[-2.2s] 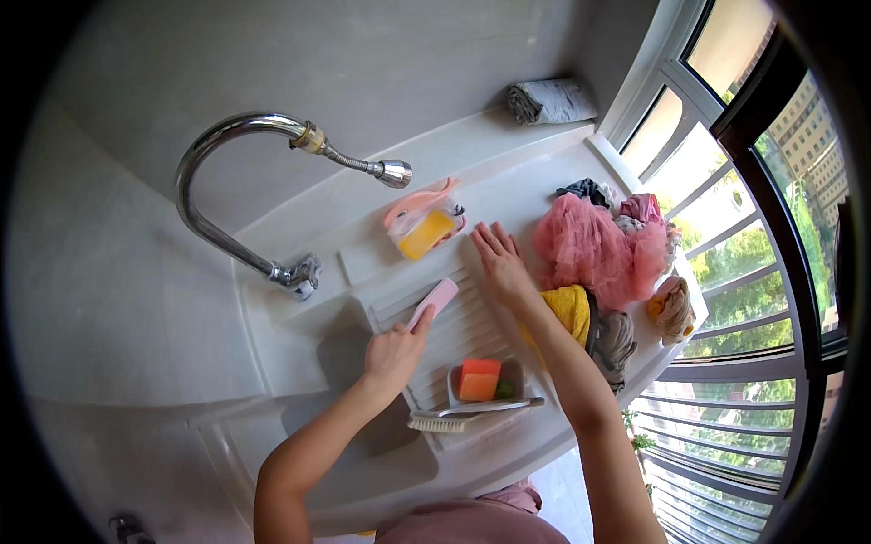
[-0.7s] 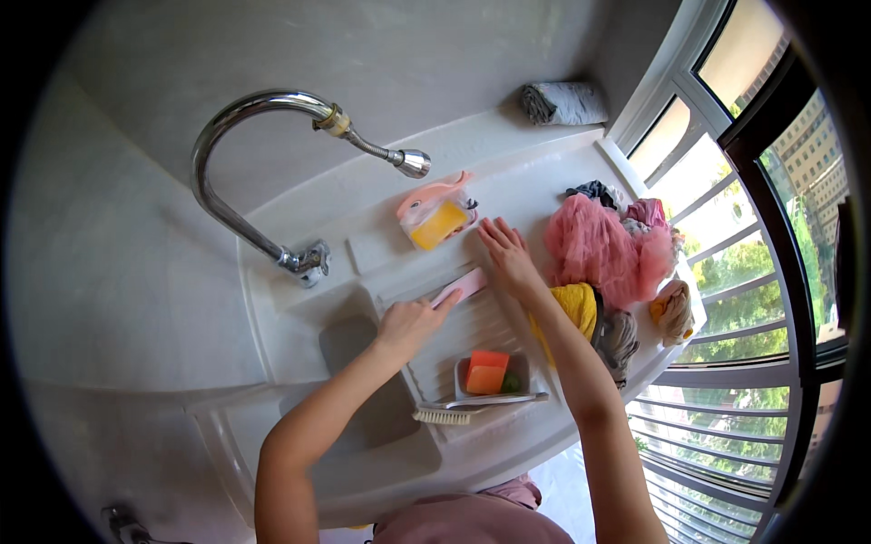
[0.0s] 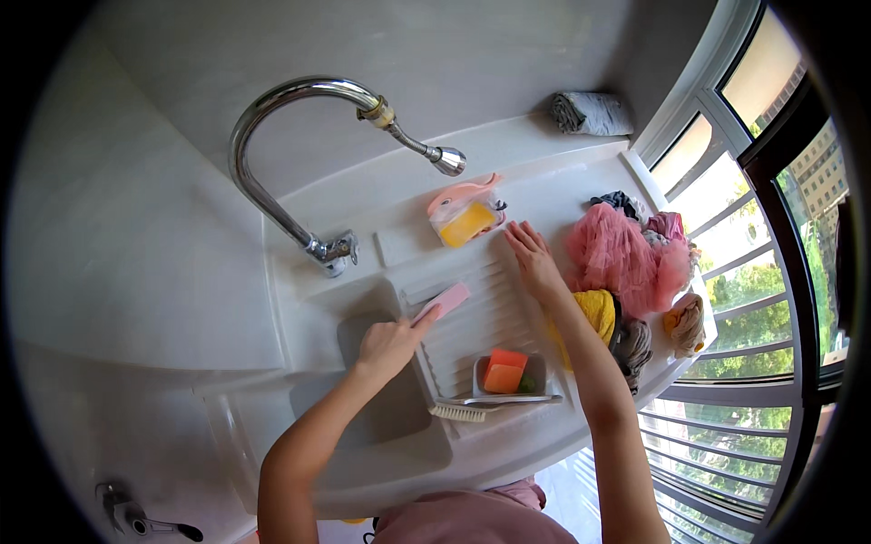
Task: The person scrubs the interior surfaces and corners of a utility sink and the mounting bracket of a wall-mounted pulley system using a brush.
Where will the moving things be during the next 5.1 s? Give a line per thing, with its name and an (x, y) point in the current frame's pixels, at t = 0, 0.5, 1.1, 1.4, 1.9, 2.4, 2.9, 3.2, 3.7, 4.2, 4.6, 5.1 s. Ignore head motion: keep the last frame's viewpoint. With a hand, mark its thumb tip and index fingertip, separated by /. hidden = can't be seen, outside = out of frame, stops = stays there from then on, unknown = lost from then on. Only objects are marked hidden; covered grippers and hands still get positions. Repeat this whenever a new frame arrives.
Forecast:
pink scrub brush with black bristles: (445, 302) (404, 323) (431, 300) (428, 298) (429, 295) (409, 305) (446, 263) (466, 253) (488, 245) (482, 246) (487, 247) (476, 247)
left hand: (405, 330)/(435, 302) (385, 356)/(400, 323) (408, 343)/(416, 307) (414, 342)/(416, 304) (416, 342)/(417, 304) (393, 342)/(396, 310) (415, 288)/(436, 261) (443, 284)/(461, 253) (463, 280)/(479, 247) (460, 279)/(476, 246) (460, 280)/(475, 250) (455, 275)/(468, 249)

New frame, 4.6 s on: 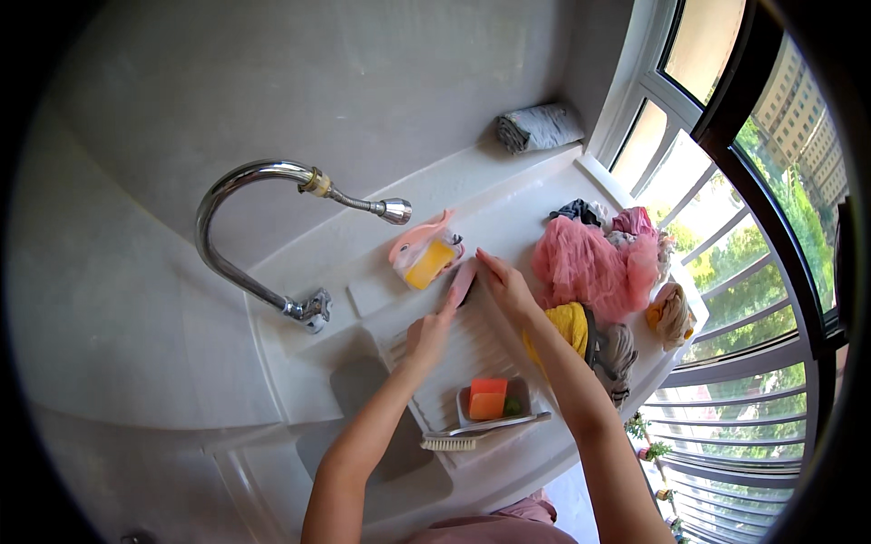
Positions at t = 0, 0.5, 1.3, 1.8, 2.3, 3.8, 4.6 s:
pink scrub brush with black bristles: (463, 282) (453, 283) (399, 349) (441, 343) (471, 323) (441, 334) (405, 346)
left hand: (442, 317)/(452, 286) (436, 313)/(445, 286) (371, 372)/(396, 345) (404, 372)/(431, 342) (436, 352)/(463, 324) (407, 360)/(431, 334) (379, 366)/(400, 343)
right hand: (491, 268)/(482, 248) (487, 267)/(481, 249) (486, 268)/(477, 254) (493, 306)/(487, 294) (511, 341)/(501, 325) stops

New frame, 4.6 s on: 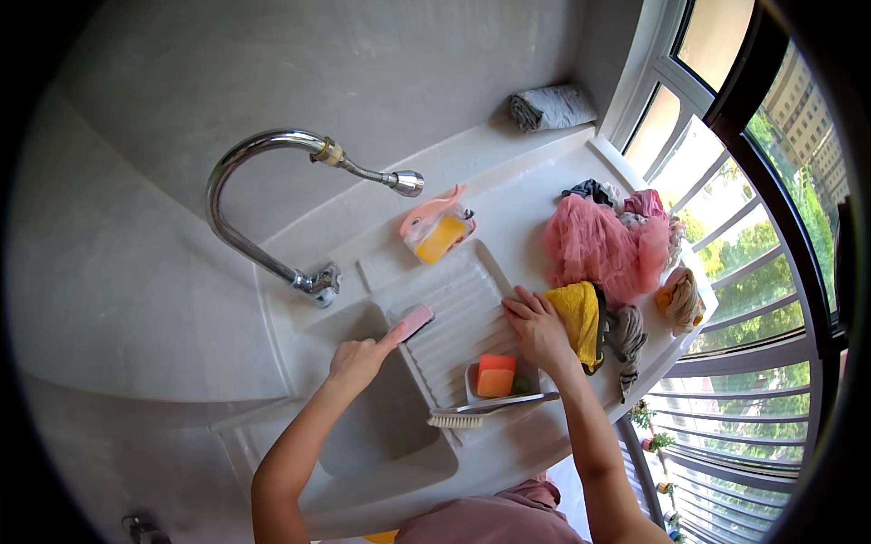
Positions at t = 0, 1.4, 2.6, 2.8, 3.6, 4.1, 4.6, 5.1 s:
pink scrub brush with black bristles: (411, 324) (408, 312) (458, 263) (459, 263) (473, 270) (471, 270) (495, 267) (419, 267)
left hand: (384, 344)/(406, 320) (383, 334)/(402, 304) (434, 291)/(451, 262) (435, 284)/(452, 256) (444, 285)/(460, 262) (465, 296)/(463, 273) (439, 337)/(437, 320) (419, 361)/(416, 348)
right hand: (519, 322)/(509, 308) (516, 319)/(508, 303) (511, 326)/(507, 307) (510, 327)/(508, 307) (508, 328)/(505, 305) (508, 322)/(505, 308) (517, 289)/(515, 263) (441, 296)/(460, 299)

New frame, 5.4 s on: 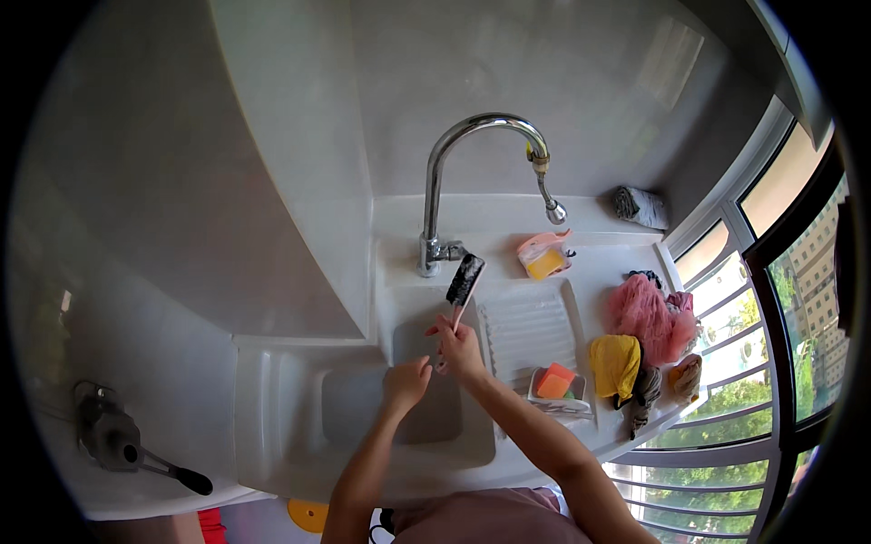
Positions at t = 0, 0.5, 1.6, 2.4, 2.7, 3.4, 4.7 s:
pink scrub brush with black bristles: (464, 283) (426, 342) (495, 303) (478, 305) (488, 301) (493, 320) (505, 356)
left hand: (431, 366)/(428, 359) (380, 410)/(377, 402) (495, 370)/(474, 347) (502, 368)/(471, 341) (504, 368)/(472, 344) (504, 368)/(472, 345) (500, 372)/(467, 327)
right hand: (438, 318)/(431, 334) (419, 353)/(421, 362) (523, 317)/(509, 303) (505, 297)/(498, 296) (508, 309)/(498, 302) (516, 330)/(506, 322) (533, 358)/(521, 352)

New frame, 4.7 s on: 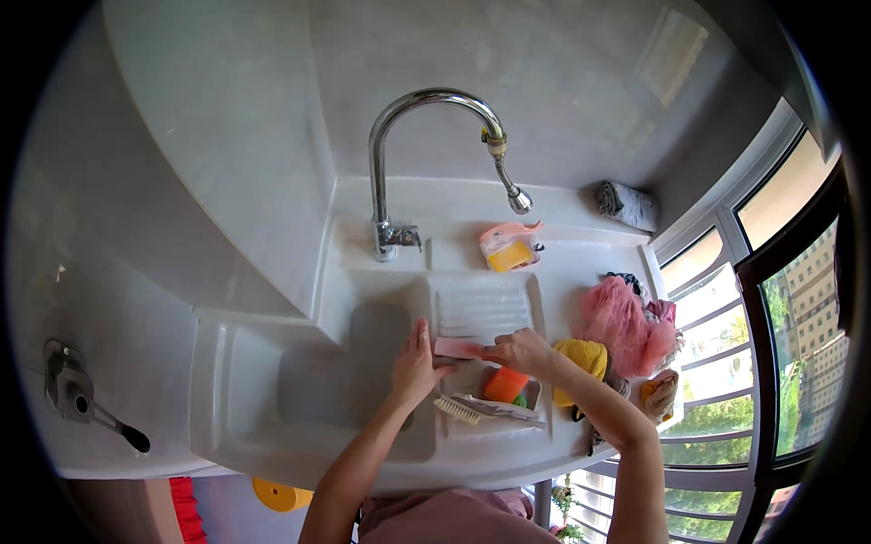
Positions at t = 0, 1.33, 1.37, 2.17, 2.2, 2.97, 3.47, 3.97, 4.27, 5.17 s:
pink scrub brush with black bristles: (457, 350) (473, 280) (485, 280) (536, 291) (536, 286) (539, 279) (539, 282) (513, 301) (533, 301) (525, 303)
left hand: (452, 365)/(420, 316) (463, 364)/(449, 307) (464, 364)/(450, 307) (462, 364)/(451, 306) (463, 364)/(452, 306) (466, 363)/(451, 306) (466, 363)/(448, 307) (465, 363)/(445, 308) (467, 361)/(451, 305) (480, 354)/(476, 301)
right hand: (487, 354)/(475, 346) (507, 291)/(487, 273) (519, 291)/(499, 272) (557, 300)/(555, 297) (555, 297)/(556, 298) (559, 289)/(556, 287) (554, 291)/(543, 286) (529, 311)/(523, 296) (537, 321)/(538, 300) (529, 324)/(535, 300)

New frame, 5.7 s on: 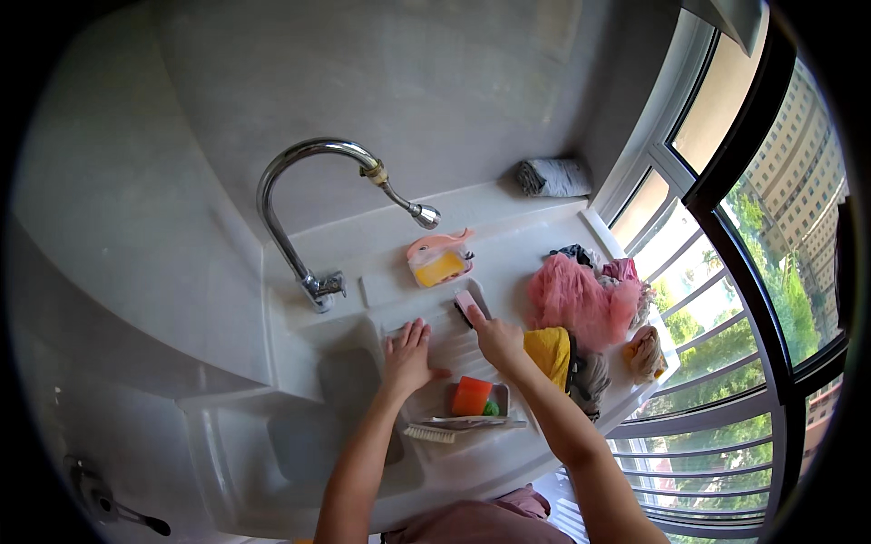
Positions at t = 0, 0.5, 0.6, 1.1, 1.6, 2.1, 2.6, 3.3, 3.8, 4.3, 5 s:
pink scrub brush with black bristles: (470, 309) (476, 297) (483, 308) (488, 305) (420, 330) (472, 302) (361, 346) (381, 336) (377, 353) (376, 346) (392, 334)
left hand: (447, 371)/(425, 322) (451, 369)/(428, 318) (451, 369)/(427, 317) (455, 368)/(429, 317) (421, 377)/(393, 342) (422, 378)/(395, 345) (382, 350)/(387, 349) (383, 353)/(369, 334) (382, 359)/(371, 343) (382, 357)/(372, 343) (390, 356)/(381, 335)
right hand: (485, 321)/(477, 299) (500, 310)/(489, 290) (503, 317)/(491, 298) (498, 326)/(481, 297) (452, 339)/(433, 315) (490, 302)/(476, 294) (396, 371)/(385, 349) (490, 307)/(494, 274) (492, 304)/(493, 270) (492, 305)/(494, 272) (435, 332)/(426, 317)

